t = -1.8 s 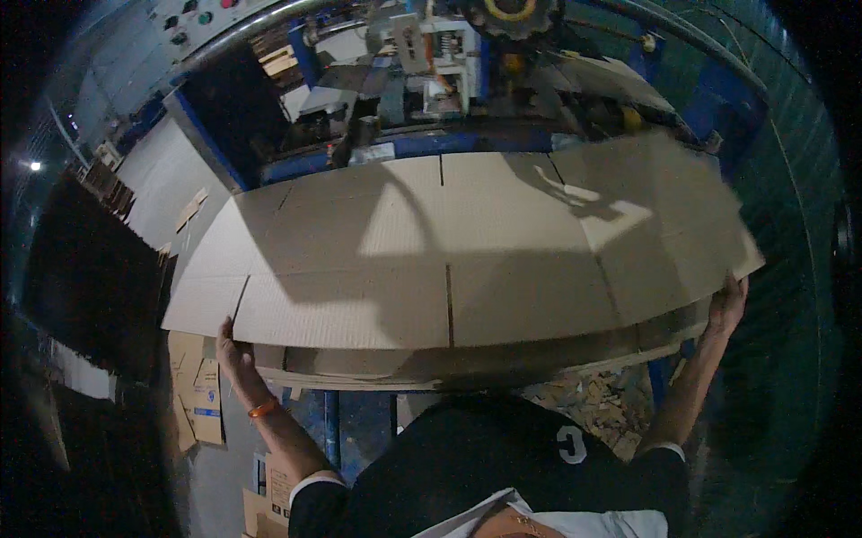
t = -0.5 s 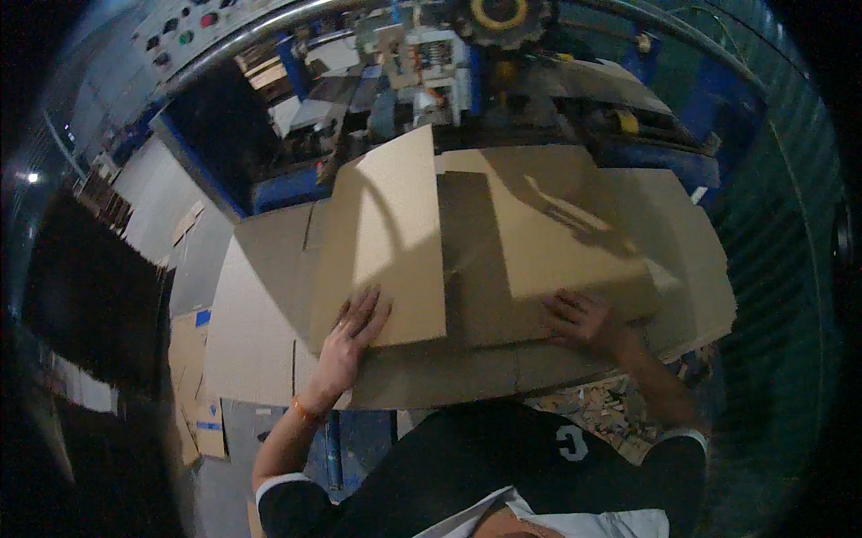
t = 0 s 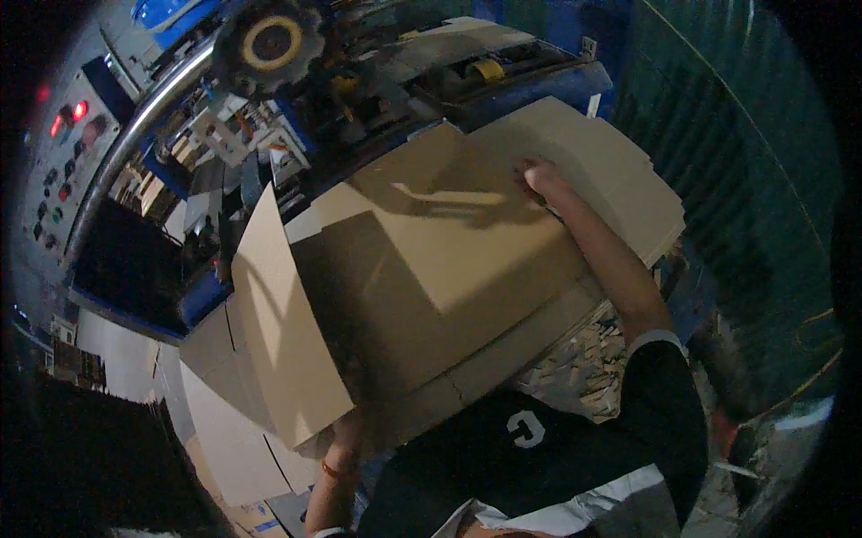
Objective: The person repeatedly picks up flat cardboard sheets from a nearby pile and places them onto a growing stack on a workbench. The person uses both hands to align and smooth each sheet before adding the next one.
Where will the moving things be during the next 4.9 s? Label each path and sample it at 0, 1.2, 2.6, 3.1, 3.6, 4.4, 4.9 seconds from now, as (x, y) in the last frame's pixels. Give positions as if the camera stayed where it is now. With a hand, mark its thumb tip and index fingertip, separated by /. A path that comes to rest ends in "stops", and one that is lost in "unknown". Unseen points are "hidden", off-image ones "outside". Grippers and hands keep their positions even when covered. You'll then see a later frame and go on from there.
brown slotted cardboard sheet: (397, 282) (399, 286) (303, 157) hidden hidden hidden hidden
brown slotted cardboard sheet: (465, 373) (465, 373) (465, 373) (334, 313) (309, 316) (395, 315) (352, 224)
left hand: (360, 384)/(354, 371) (391, 431)/(372, 401) (256, 381)/(221, 403) (243, 443)/(228, 457) (193, 439)/(190, 437) (340, 444)/(340, 416) (306, 311)/(282, 280)
right hand: (519, 169)/(517, 170) (522, 173)/(525, 152) (434, 198)/(430, 169) (412, 196)/(409, 165) (582, 140)/(591, 120) (552, 353)/(529, 344) (469, 230)/(454, 206)

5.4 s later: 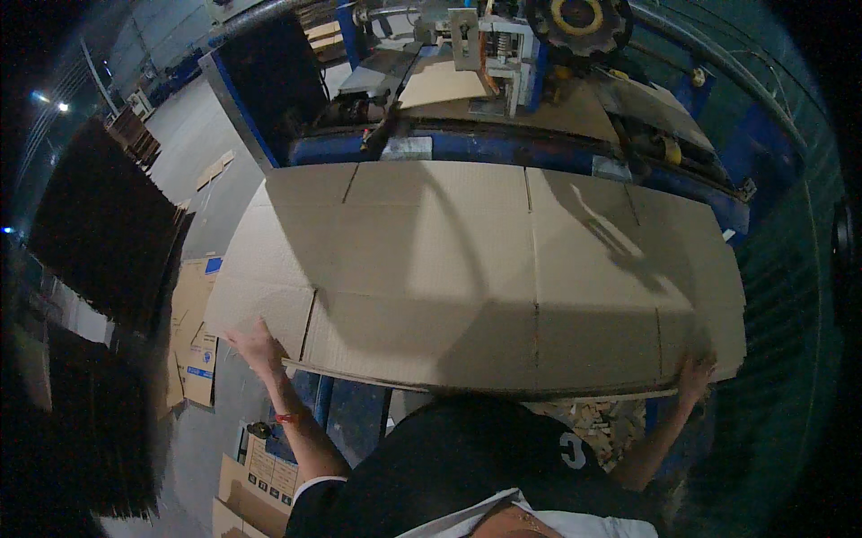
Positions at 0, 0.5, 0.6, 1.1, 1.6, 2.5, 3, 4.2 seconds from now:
brown slotted cardboard sheet: (485, 269) (516, 273) (521, 270) (487, 292) (516, 253) (496, 103) hidden hidden
brown slotted cardboard sheet: hidden hidden hidden (706, 303) (706, 303) (706, 303) (435, 247) (508, 267)
left hand: (261, 311)/(228, 316) (235, 289)/(206, 292) (228, 305)/(211, 313) (312, 337)/(312, 316) (373, 323)/(394, 294) (294, 294)/(254, 305) (228, 294)/(213, 294) (386, 331)/(411, 304)
right hand: (689, 348)/(709, 341) (741, 330)/(749, 322) (757, 311)/(765, 303) (633, 405)/(635, 389) (605, 358)/(600, 337) (626, 234)/(630, 212) (676, 255)/(685, 242) (597, 371)/(596, 341)

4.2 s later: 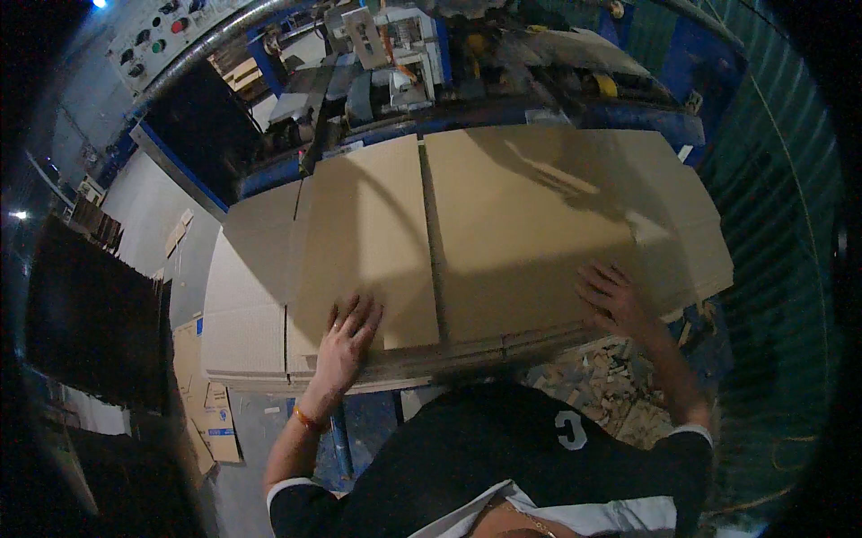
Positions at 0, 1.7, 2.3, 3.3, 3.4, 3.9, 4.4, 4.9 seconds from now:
brown slotted cardboard sheet: (465, 242) (442, 148) (426, 68) hidden hidden hidden hidden hidden
brown slotted cardboard sheet: (253, 282) (253, 282) (444, 242) (471, 253) (467, 248) (442, 168) (435, 108) (435, 108)
brown slotted cardboard sheet: hidden hidden hidden (249, 285) (249, 285) (249, 285) (249, 285) (433, 249)
left hand: (367, 337)/(383, 305) (370, 214)/(344, 173) (247, 354)/(228, 363) (366, 352)/(380, 322) (365, 349)/(379, 319) (357, 232)/(350, 194) (248, 324)/(213, 334) (208, 374)/(207, 370)
right hand: (587, 319)/(577, 290) (554, 199)/(562, 170) (674, 271)/(694, 258) (586, 346)/(569, 328) (589, 337)/(571, 318) (548, 221)/(549, 187) (670, 261)/(678, 247) (712, 251)/(709, 243)

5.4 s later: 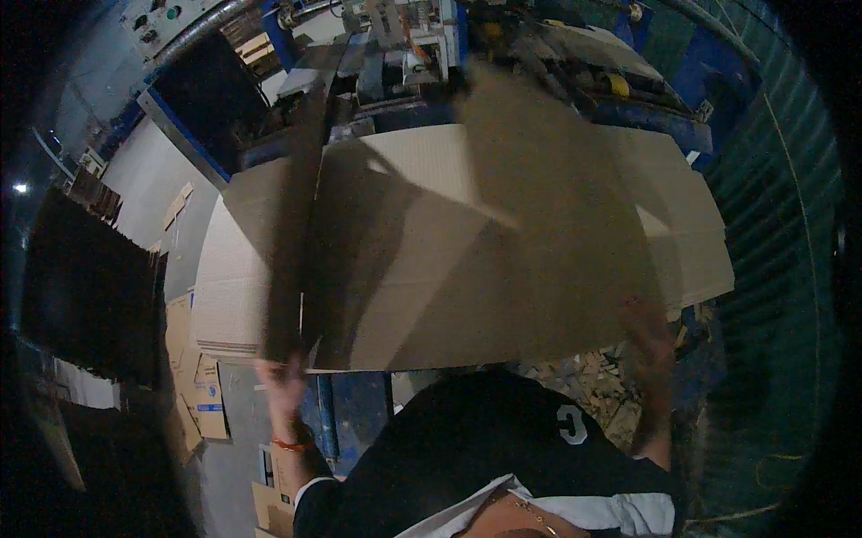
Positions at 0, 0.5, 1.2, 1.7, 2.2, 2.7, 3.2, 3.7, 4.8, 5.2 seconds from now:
brown slotted cardboard sheet: (451, 256) (473, 217) (463, 82) hidden hidden hidden hidden hidden hidden hidden
brown slotted cardboard sheet: (680, 222) (680, 222) (680, 222) (680, 222) (458, 224) (464, 222) (444, 239) (472, 231) (456, 78) hidden
brown slotted cardboard sheet: hidden hidden hidden hidden hidden hidden (685, 222) (685, 222) (685, 222) (447, 236)
left hand: (294, 340)/(283, 316) (365, 311)/(381, 281) (339, 239)/(305, 199) (216, 321)/(217, 324) (239, 313)/(221, 326) (198, 327)/(201, 319) (213, 314)/(201, 306) (380, 329)/(398, 302) (258, 294)/(224, 287) (214, 323)/(195, 330)
right hand: (629, 339)/(626, 317) (586, 310)/(578, 278) (603, 206)/(615, 186) (673, 269)/(687, 254) (685, 248)/(701, 248) (746, 221)/(743, 212) (619, 325)/(622, 305) (554, 339)/(544, 312) (670, 259)/(702, 257) (706, 258)/(724, 251)

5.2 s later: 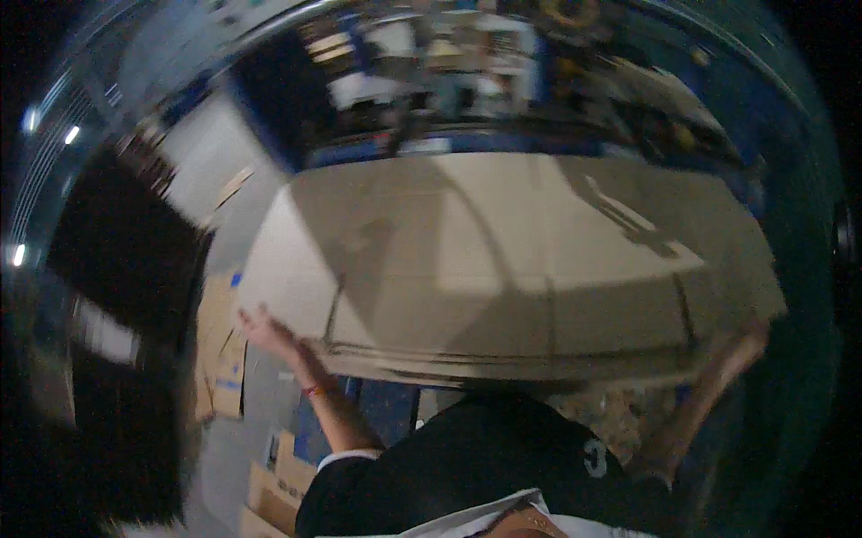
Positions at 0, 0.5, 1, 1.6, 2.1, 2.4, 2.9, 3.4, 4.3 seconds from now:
brown slotted cardboard sheet: (505, 262) (498, 273) (526, 265) (528, 186) (543, 124) hidden hidden hidden hidden
brown slotted cardboard sheet: hidden hidden (529, 257) (529, 257) (529, 257) (529, 257) (528, 249) (503, 274) (526, 209)
left hand: (260, 303)/(238, 306) (274, 301)/(273, 298) (413, 344)/(440, 322) (436, 236)/(450, 208) (392, 220)/(360, 188) (280, 290)/(256, 291) (264, 306)/(235, 318) (334, 324)/(335, 307) (399, 267)/(412, 230)
right hand: (741, 318)/(759, 313) (750, 350)/(763, 336) (605, 379)/(593, 356) (601, 269)/(603, 232) (627, 245)/(646, 214) (700, 335)/(718, 336) (764, 273)/(770, 266) (631, 385)/(634, 365) (612, 303)/(610, 261)

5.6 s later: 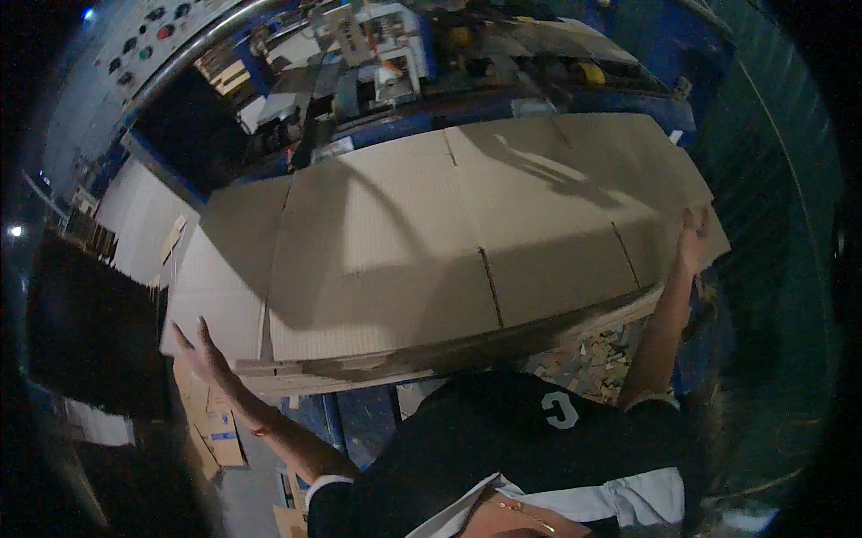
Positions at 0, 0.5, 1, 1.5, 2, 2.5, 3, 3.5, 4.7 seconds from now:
brown slotted cardboard sheet: (444, 235) (445, 232) (456, 253) (438, 190) (433, 136) (423, 106) hidden hidden hidden
brown slotted cardboard sheet: hidden hidden (473, 239) (473, 239) (473, 239) (473, 239) (453, 221) (447, 264) (454, 213)
left hand: (196, 316)/(171, 320) (193, 326)/(189, 314) (362, 359)/(379, 327) (354, 274)/(363, 239) (340, 197)/(318, 165) (246, 347)/(222, 352) (179, 330)/(167, 322) (312, 353)/(305, 327) (314, 259)/(290, 236)
right hand: (684, 211)/(703, 211) (714, 218)/(722, 205) (575, 342)/(560, 323) (561, 254)/(554, 210) (524, 177)/(528, 145) (642, 261)/(667, 251) (694, 231)/(711, 233) (617, 316)/(619, 296) (610, 172)/(602, 178)

